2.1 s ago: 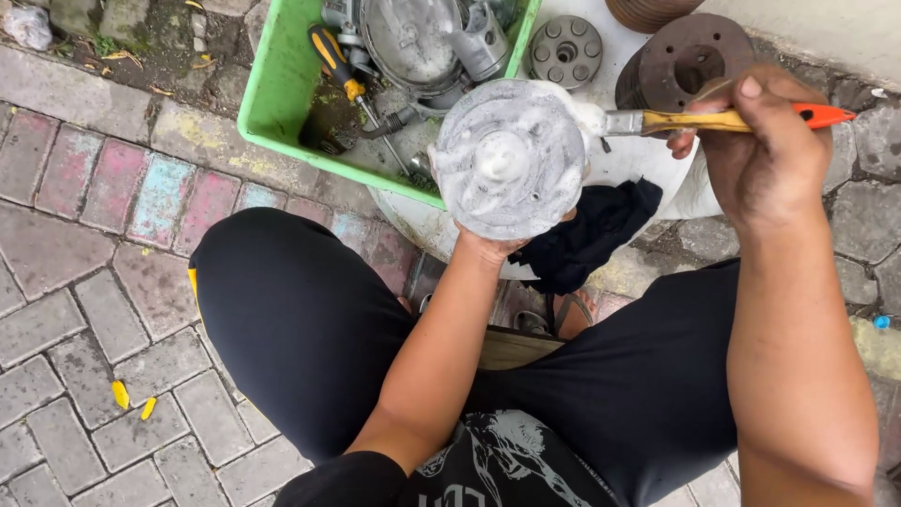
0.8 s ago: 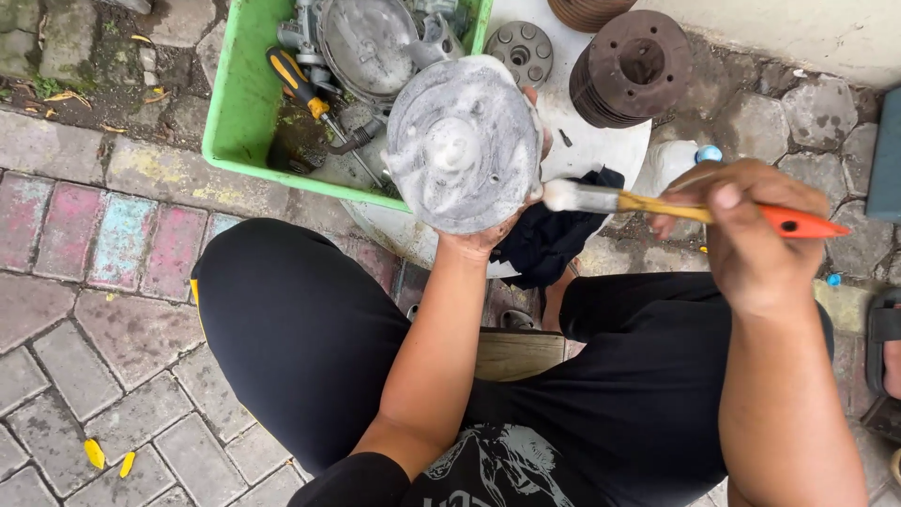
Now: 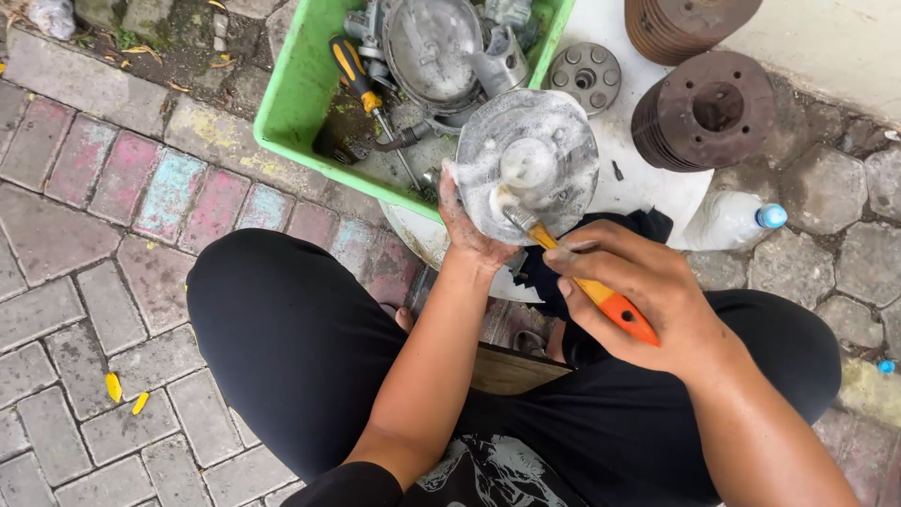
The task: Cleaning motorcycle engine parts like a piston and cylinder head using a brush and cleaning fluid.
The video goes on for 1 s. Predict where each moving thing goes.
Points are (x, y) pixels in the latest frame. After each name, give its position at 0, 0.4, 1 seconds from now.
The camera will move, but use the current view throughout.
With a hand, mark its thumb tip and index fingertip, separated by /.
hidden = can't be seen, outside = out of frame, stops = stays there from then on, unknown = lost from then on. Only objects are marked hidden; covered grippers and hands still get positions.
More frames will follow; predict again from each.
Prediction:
round finned aluminium cylinder head: (527, 166) (509, 168) (546, 175)
paintbrush with orange and yellow handle: (577, 273) (569, 231) (634, 213)
left hand: (446, 165)/(529, 163) (433, 166)/(494, 143) (473, 169)/(527, 142)
right hand: (569, 275)/(567, 266) (548, 237)/(541, 224) (611, 202)/(604, 196)

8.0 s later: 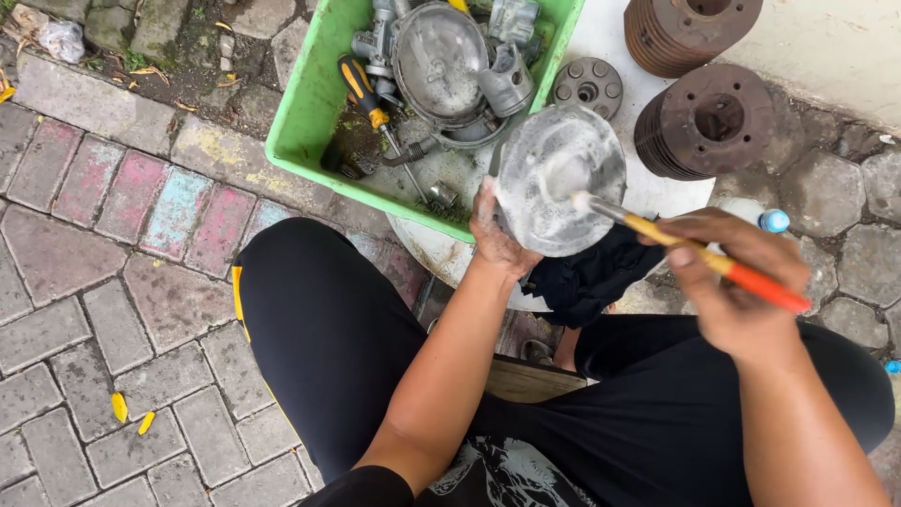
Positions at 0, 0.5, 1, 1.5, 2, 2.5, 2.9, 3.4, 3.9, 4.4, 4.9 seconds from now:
round finned aluminium cylinder head: (560, 179) (580, 217) (559, 189) (542, 182) (547, 189) (555, 171) (560, 154) (564, 148) (571, 140) (534, 130) (542, 138)
paintbrush with orange and yellow handle: (690, 251) (686, 266) (661, 205) (750, 195) (708, 193) (713, 169) (715, 143) (703, 134) (690, 127) (649, 156) (652, 159)
left hand: (496, 184)/(538, 159) (532, 205)/(557, 188) (498, 177)/(553, 171) (479, 148)/(541, 144) (505, 156)/(552, 165) (510, 127)/(556, 145) (525, 114)/(552, 124) (533, 114)/(573, 138) (533, 118)/(578, 124) (512, 92)/(549, 101) (509, 117)/(543, 124)
right hand: (677, 246)/(672, 235) (654, 255)/(648, 253) (634, 211)/(632, 211) (693, 191)/(668, 192) (684, 203)/(649, 187) (665, 166)/(658, 156) (697, 162)/(672, 129) (684, 147)/(656, 124) (710, 132)/(668, 114) (685, 160)/(637, 148) (665, 167)/(622, 160)

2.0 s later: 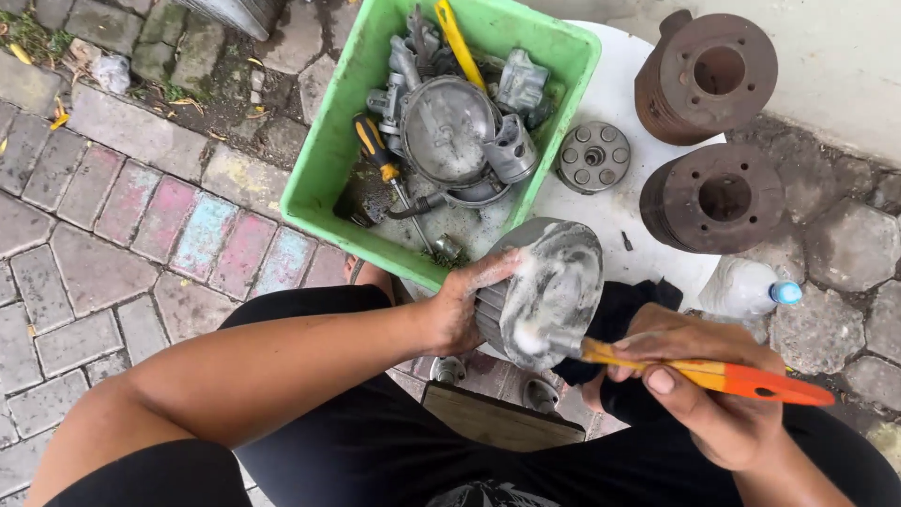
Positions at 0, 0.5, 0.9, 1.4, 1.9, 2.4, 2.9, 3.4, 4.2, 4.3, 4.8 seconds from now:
round finned aluminium cylinder head: (542, 292) (550, 276) (556, 259) (557, 261) (563, 260) (527, 249) (535, 252) (549, 232) (562, 206) (567, 217) (592, 277)
paintbrush with orange and yellow handle: (676, 369) (688, 332) (690, 310) (680, 299) (675, 270) (631, 299) (625, 326) (686, 301) (661, 250) (672, 263) (719, 312)
left hand: (500, 264)/(551, 261) (507, 236)/(555, 243) (521, 226)/(553, 220) (528, 230)/(569, 246) (527, 237)/(572, 240) (506, 216)/(545, 216) (503, 237)/(540, 231) (498, 203)/(544, 205) (500, 172)/(538, 183) (505, 185)/(524, 183) (544, 303)/(560, 244)
right hand: (653, 375)/(623, 348) (643, 319)/(638, 306) (672, 326)/(651, 285) (661, 307)/(637, 276) (693, 282)/(656, 250) (663, 315)/(622, 285) (635, 339)/(598, 319) (678, 300)/(647, 279) (675, 250)/(661, 200) (679, 254)/(656, 205) (734, 290)/(694, 259)

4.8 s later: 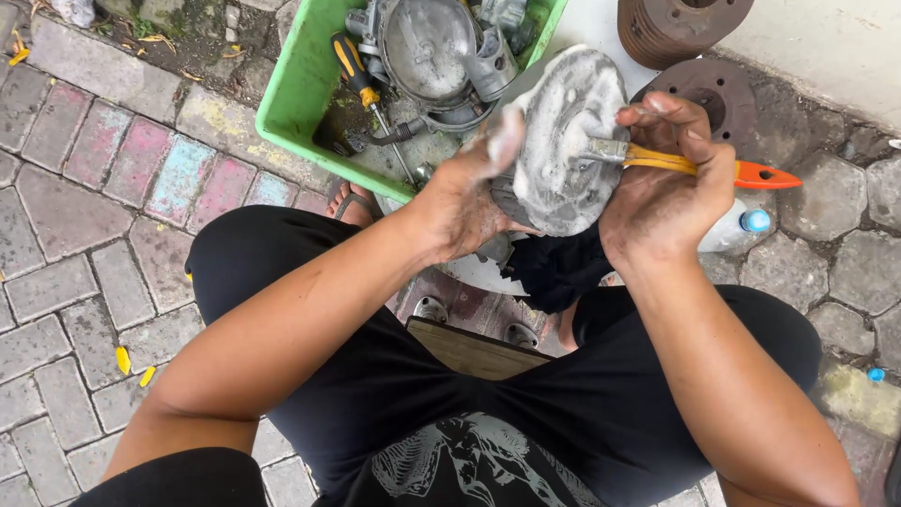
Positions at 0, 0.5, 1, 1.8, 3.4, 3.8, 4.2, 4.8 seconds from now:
round finned aluminium cylinder head: (563, 142) (511, 210) (515, 191) (509, 180) (514, 167) (493, 163) (495, 165) (531, 202)
paintbrush with orange and yellow handle: (681, 163) (617, 203) (535, 149) (575, 145) (517, 186) (496, 181) (511, 168) (714, 235)
left hand: (516, 162)/(535, 124) (471, 227)/(484, 221) (478, 204)/(495, 203) (468, 189)/(492, 177) (455, 171)/(495, 171) (443, 170)/(482, 161) (444, 176)/(481, 160) (471, 202)/(509, 180)
right hand: (696, 139)/(660, 112) (581, 186)/(553, 170) (513, 119)/(516, 113) (612, 114)/(622, 112) (320, 268)/(275, 192) (514, 189)/(547, 135) (545, 200)/(558, 174) (699, 222)/(700, 208)

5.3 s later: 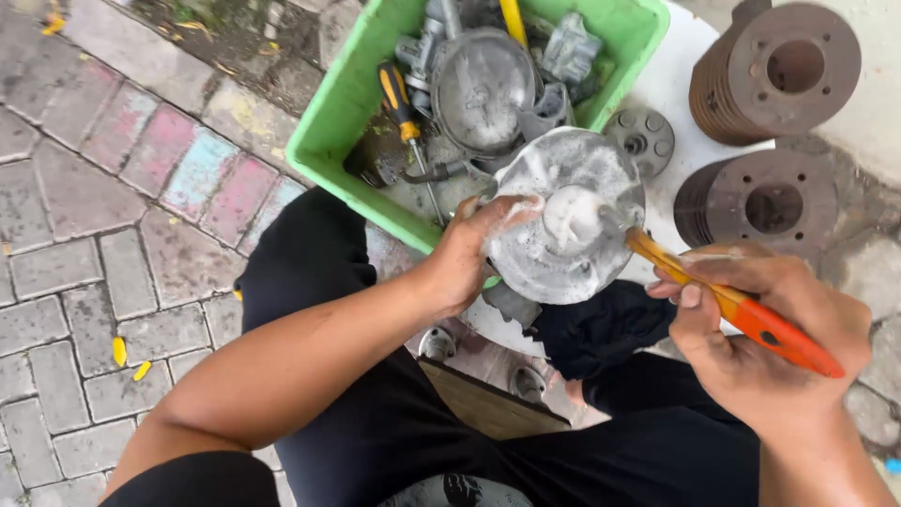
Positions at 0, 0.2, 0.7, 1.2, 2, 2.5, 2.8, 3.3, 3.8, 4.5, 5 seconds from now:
round finned aluminium cylinder head: (566, 214) (560, 234) (562, 218) (559, 218) (566, 238) (568, 244) (564, 232) (555, 224) (538, 166) (515, 158) (523, 174)
paintbrush with orange and yellow handle: (715, 292) (711, 286) (686, 294) (661, 281) (683, 302) (664, 320) (696, 306) (705, 306) (745, 264) (659, 318) (668, 288)
left hand: (508, 192)/(529, 195) (503, 226)/(532, 224) (503, 216)/(532, 223) (523, 217)/(537, 191) (513, 230)/(537, 237) (522, 246)/(542, 245) (510, 231)/(528, 225) (504, 228)/(527, 225) (485, 177)/(499, 168) (467, 176)/(478, 171) (477, 196)/(495, 182)
right hand: (685, 283)/(692, 273) (679, 275)/(679, 263) (680, 294)/(699, 293) (637, 289)/(627, 273) (689, 301)/(676, 262) (626, 319)/(639, 297) (652, 293)/(652, 289) (664, 283)/(659, 263) (718, 247)/(698, 245) (633, 321)/(609, 280) (625, 289)/(612, 271)

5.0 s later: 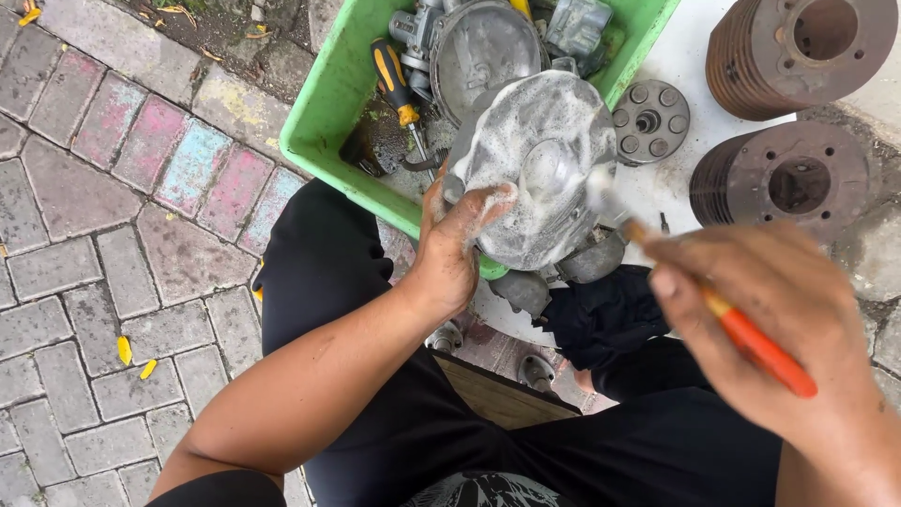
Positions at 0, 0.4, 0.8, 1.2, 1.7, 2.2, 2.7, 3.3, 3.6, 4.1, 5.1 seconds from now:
round finned aluminium cylinder head: (534, 169) (556, 199) (563, 205) (574, 223) (592, 225) (598, 236) (593, 232) (597, 243) (599, 237) (561, 195) (591, 220)
paintbrush with orange and yellow handle: (701, 292) (700, 314) (711, 292) (764, 290) (753, 291) (772, 274) (779, 240) (804, 267) (807, 266) (679, 342) (699, 324)
left hand: (485, 194)/(503, 178) (516, 220)/(519, 163) (520, 220)/(510, 173) (533, 231)/(516, 183) (560, 241)/(532, 183) (545, 228)/(528, 211) (544, 226)/(530, 205) (555, 250)/(532, 201) (542, 230)/(529, 199) (504, 200)/(522, 192) (522, 204)/(564, 194)
right hand: (652, 294)/(637, 273) (662, 306)/(640, 272) (649, 296)/(635, 266) (722, 268)/(690, 234) (734, 273)/(686, 235) (751, 259)/(702, 241) (732, 234)/(703, 207) (762, 251)/(714, 228) (779, 238)/(744, 229) (646, 311)/(637, 302) (672, 304)/(639, 274)

